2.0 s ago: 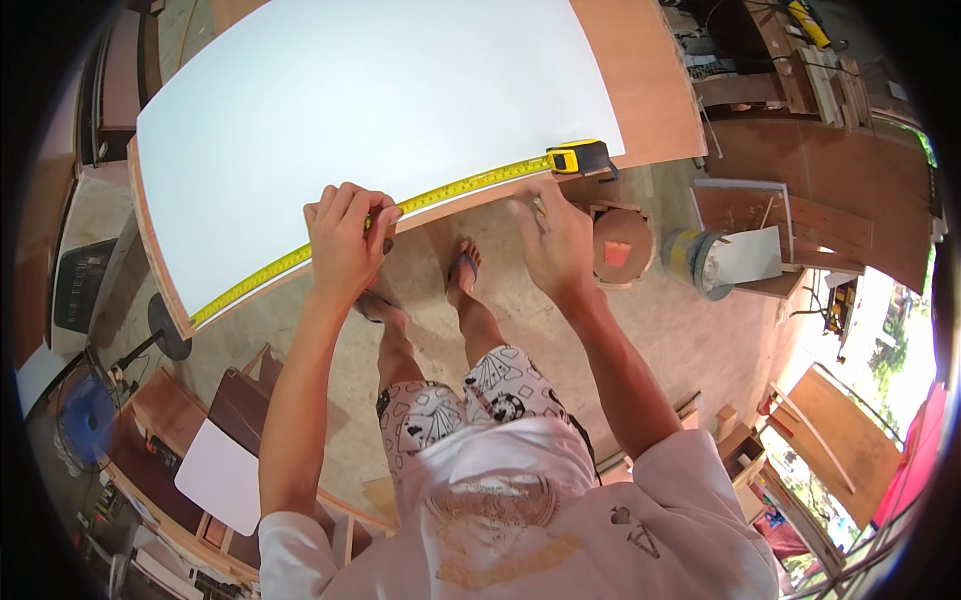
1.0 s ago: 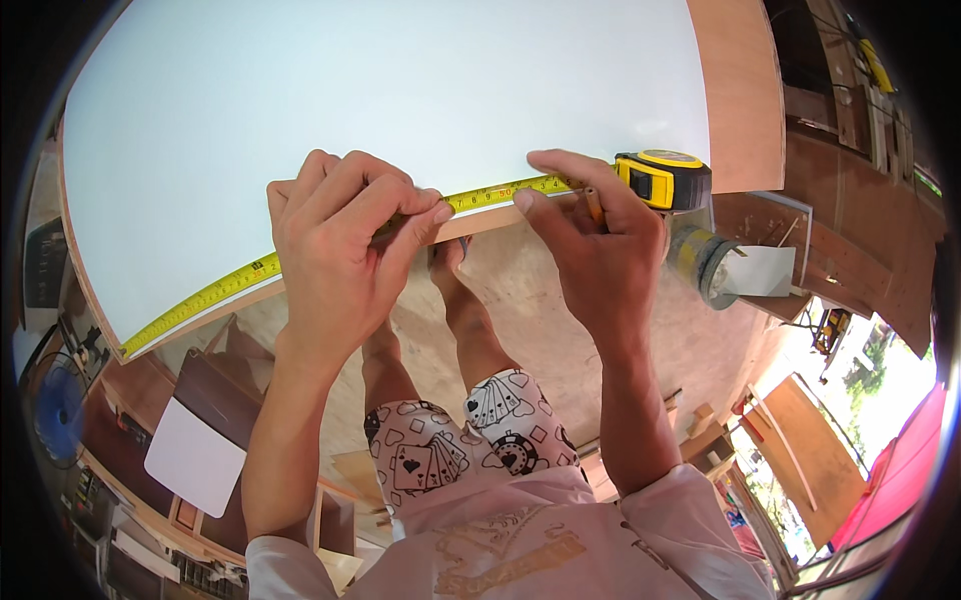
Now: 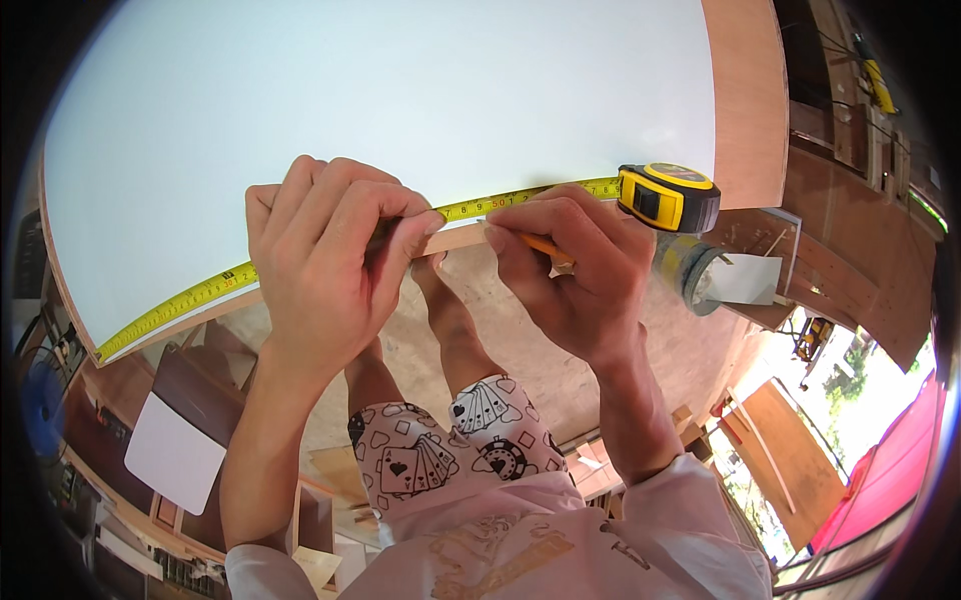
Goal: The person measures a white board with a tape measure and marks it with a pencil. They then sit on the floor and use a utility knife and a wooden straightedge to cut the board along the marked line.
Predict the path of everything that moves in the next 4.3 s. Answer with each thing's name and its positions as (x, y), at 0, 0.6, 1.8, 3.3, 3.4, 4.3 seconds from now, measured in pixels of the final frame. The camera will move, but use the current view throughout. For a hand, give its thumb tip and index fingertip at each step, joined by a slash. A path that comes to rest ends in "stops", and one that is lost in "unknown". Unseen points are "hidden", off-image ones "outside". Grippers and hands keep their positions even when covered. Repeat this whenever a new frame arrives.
large white board: (375, 102) (375, 102) (375, 102) (375, 102) (375, 102) (322, 43)
yellow and black tape measure: (668, 198) (663, 200) (657, 199) (670, 183) (689, 179) (710, 120)
orange pencil: (541, 244) (526, 250) (518, 251) (648, 223) (659, 214) (711, 101)
left hand: (418, 214)/(404, 215) (420, 222)/(408, 219) (408, 225)/(399, 221) (321, 196)/(279, 182) (246, 198)/(201, 190) (86, 236)/(83, 282)
right hand: (497, 232)/(506, 221) (487, 238)/(493, 229) (476, 245)/(484, 233) (630, 209)/(644, 183) (637, 201)/(653, 177) (680, 145)/(728, 132)

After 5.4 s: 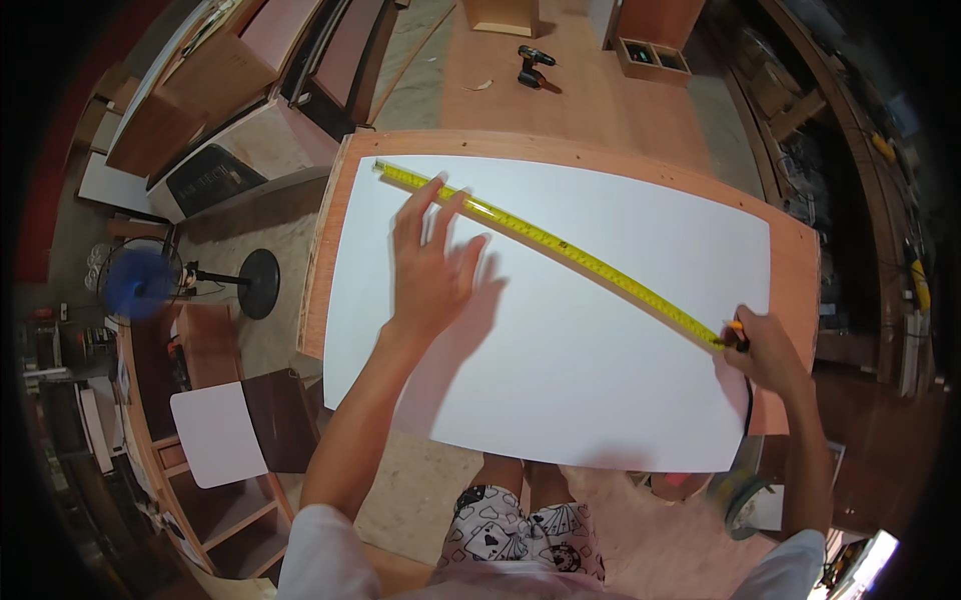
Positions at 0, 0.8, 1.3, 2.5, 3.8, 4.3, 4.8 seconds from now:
yellow and black tape measure: (736, 336) (723, 207) (727, 206) (725, 204) (739, 198) (741, 206) (741, 206)
orange pencil: (736, 325) (742, 222) (720, 208) (720, 193) (691, 205) (692, 210) (711, 194)
left hand: (474, 239)/(458, 204) (504, 178)/(495, 171) (605, 174)/(610, 165) (660, 195)/(666, 189) (635, 150)/(641, 150) (653, 193)/(651, 187) (653, 194)/(648, 192)
right hand: (731, 353)/(743, 338) (729, 241)/(734, 224) (717, 225)/(730, 211) (704, 214)/(725, 207) (687, 209)/(696, 204) (687, 216)/(696, 207) (713, 192)/(697, 209)

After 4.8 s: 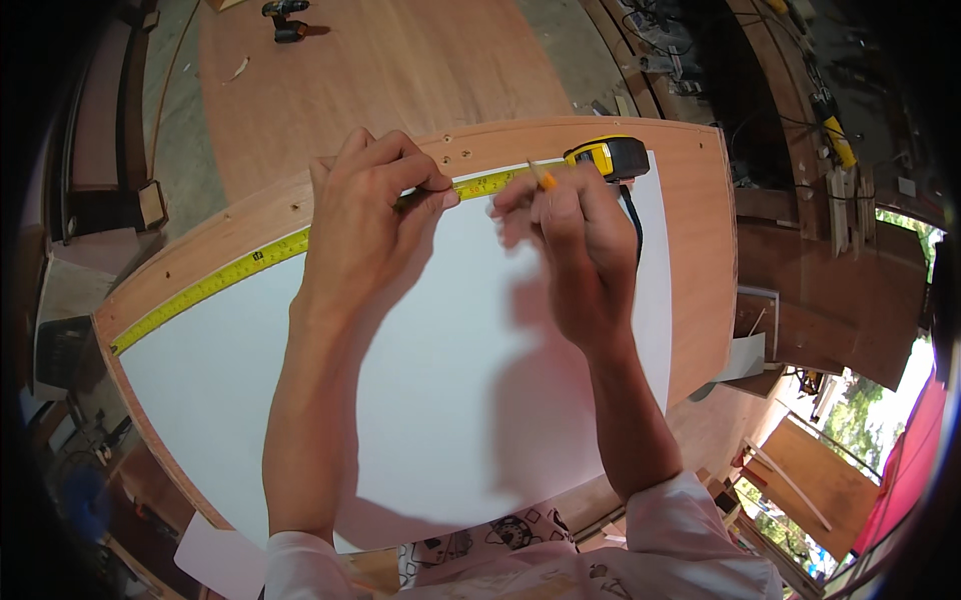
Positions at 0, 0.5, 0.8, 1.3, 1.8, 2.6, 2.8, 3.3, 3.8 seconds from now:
yellow and black tape measure: (608, 159) (601, 160) (599, 158) (598, 156) (589, 158) stops
orange pencil: (545, 178) (482, 176) (530, 208) (515, 197) (501, 203) stops
left hand: (438, 192)/(430, 195) (419, 202)/(422, 192) (420, 201)/(421, 192) (418, 201)/(418, 189) (416, 204)/(415, 190) (421, 204)/(416, 193) (420, 204)/(415, 194) stops
right hand: (548, 180)/(523, 212) (480, 187)/(476, 177) (498, 217)/(492, 190) (476, 201)/(485, 195) (471, 207)/(473, 199) stops

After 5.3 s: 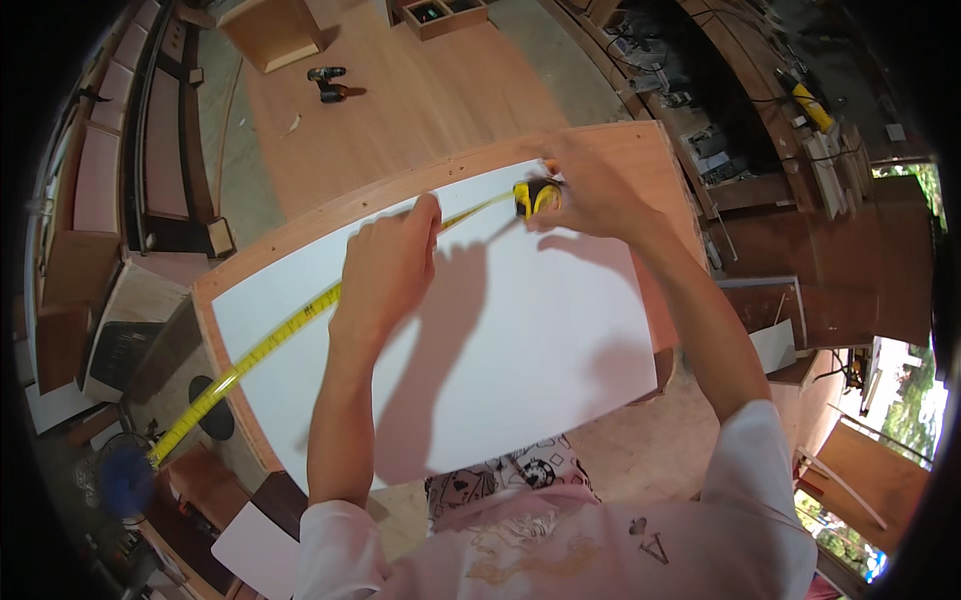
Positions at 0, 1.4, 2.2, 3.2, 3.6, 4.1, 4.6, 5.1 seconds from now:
large white board: (443, 322) (443, 322) (443, 322) (497, 250) (731, 485) (769, 521) (726, 533) (708, 525)
yellow and black tape measure: (538, 198) outside (629, 567) (676, 285) stops
orange pencil: hidden hidden hidden (635, 341) (689, 518) outside (686, 584) (679, 555)
left hand: (417, 234)/(421, 227) outside outside/(436, 583) (528, 505)/(511, 460) (733, 559)/(722, 527) (804, 532)/(800, 517) (775, 533)/(776, 526) (744, 514)/(739, 510)
right hand: (530, 218)/(540, 169) (648, 567)/(664, 561) (618, 564)/(637, 556) (581, 369)/(612, 329) outside/(721, 578) (712, 596)/(702, 597) (698, 577)/(684, 579) (685, 545)/(675, 551)

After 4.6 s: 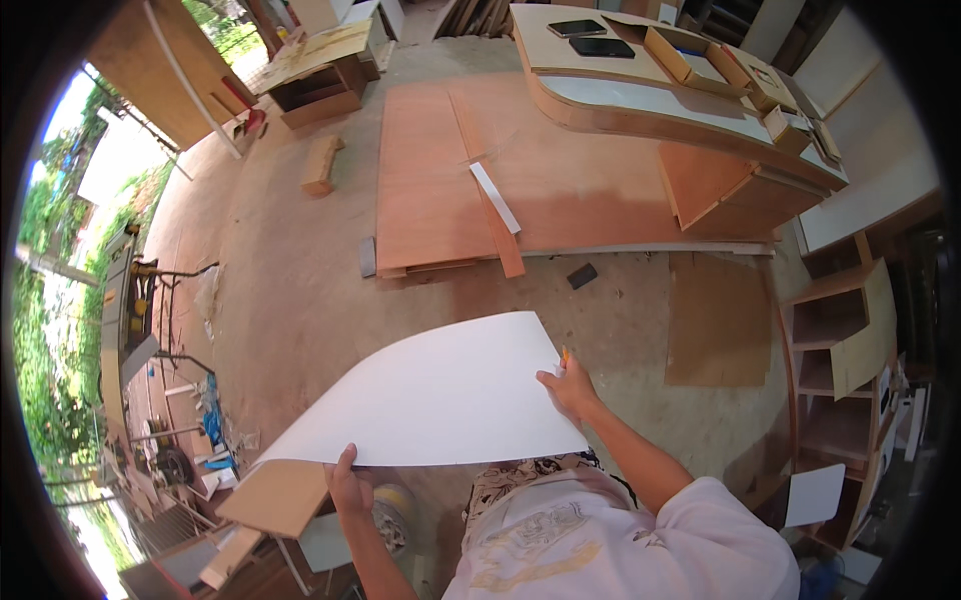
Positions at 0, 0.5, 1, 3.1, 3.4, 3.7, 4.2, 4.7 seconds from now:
large white board: (443, 397) (422, 193) (421, 217) hidden hidden hidden hidden hidden
orange pencil: (565, 358) (542, 404) (527, 433) hidden hidden hidden hidden hidden
left hand: (351, 447)/(340, 430) (358, 252)/(364, 253) (385, 268)/(390, 276) unknown
right hand: (539, 375)/(560, 362) (479, 242)/(496, 237) (508, 428)/(515, 438) (471, 543)/(461, 541) (546, 590)/(544, 586) outside outside outside

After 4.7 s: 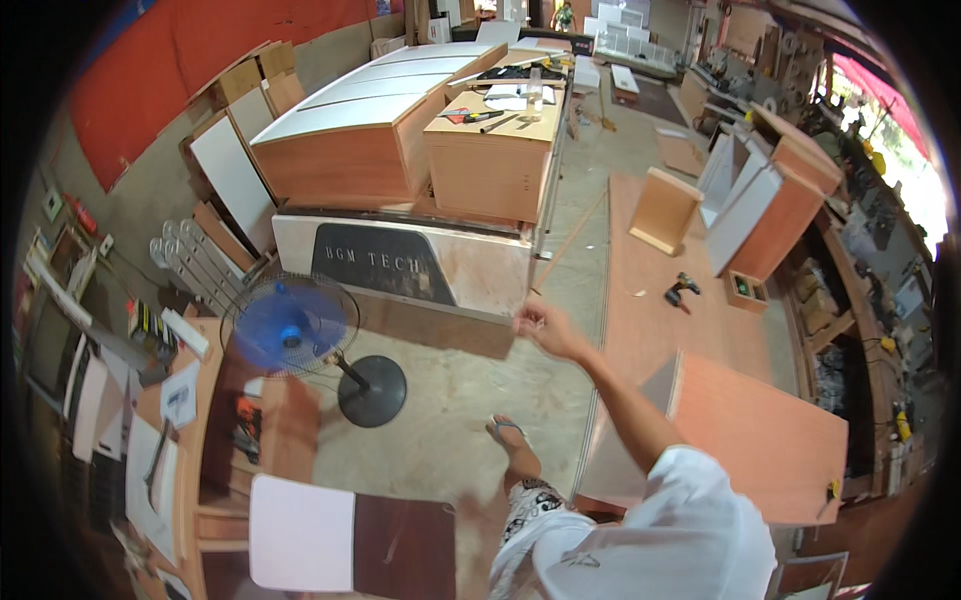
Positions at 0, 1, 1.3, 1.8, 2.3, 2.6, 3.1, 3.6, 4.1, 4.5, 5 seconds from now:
black utility knife: (499, 122) hidden hidden outside outside hidden hidden hidden hidden hidden hidden
right hand: (517, 327)/(520, 324) (446, 116)/(447, 113) (355, 153)/(350, 152) outside outside outside unknown

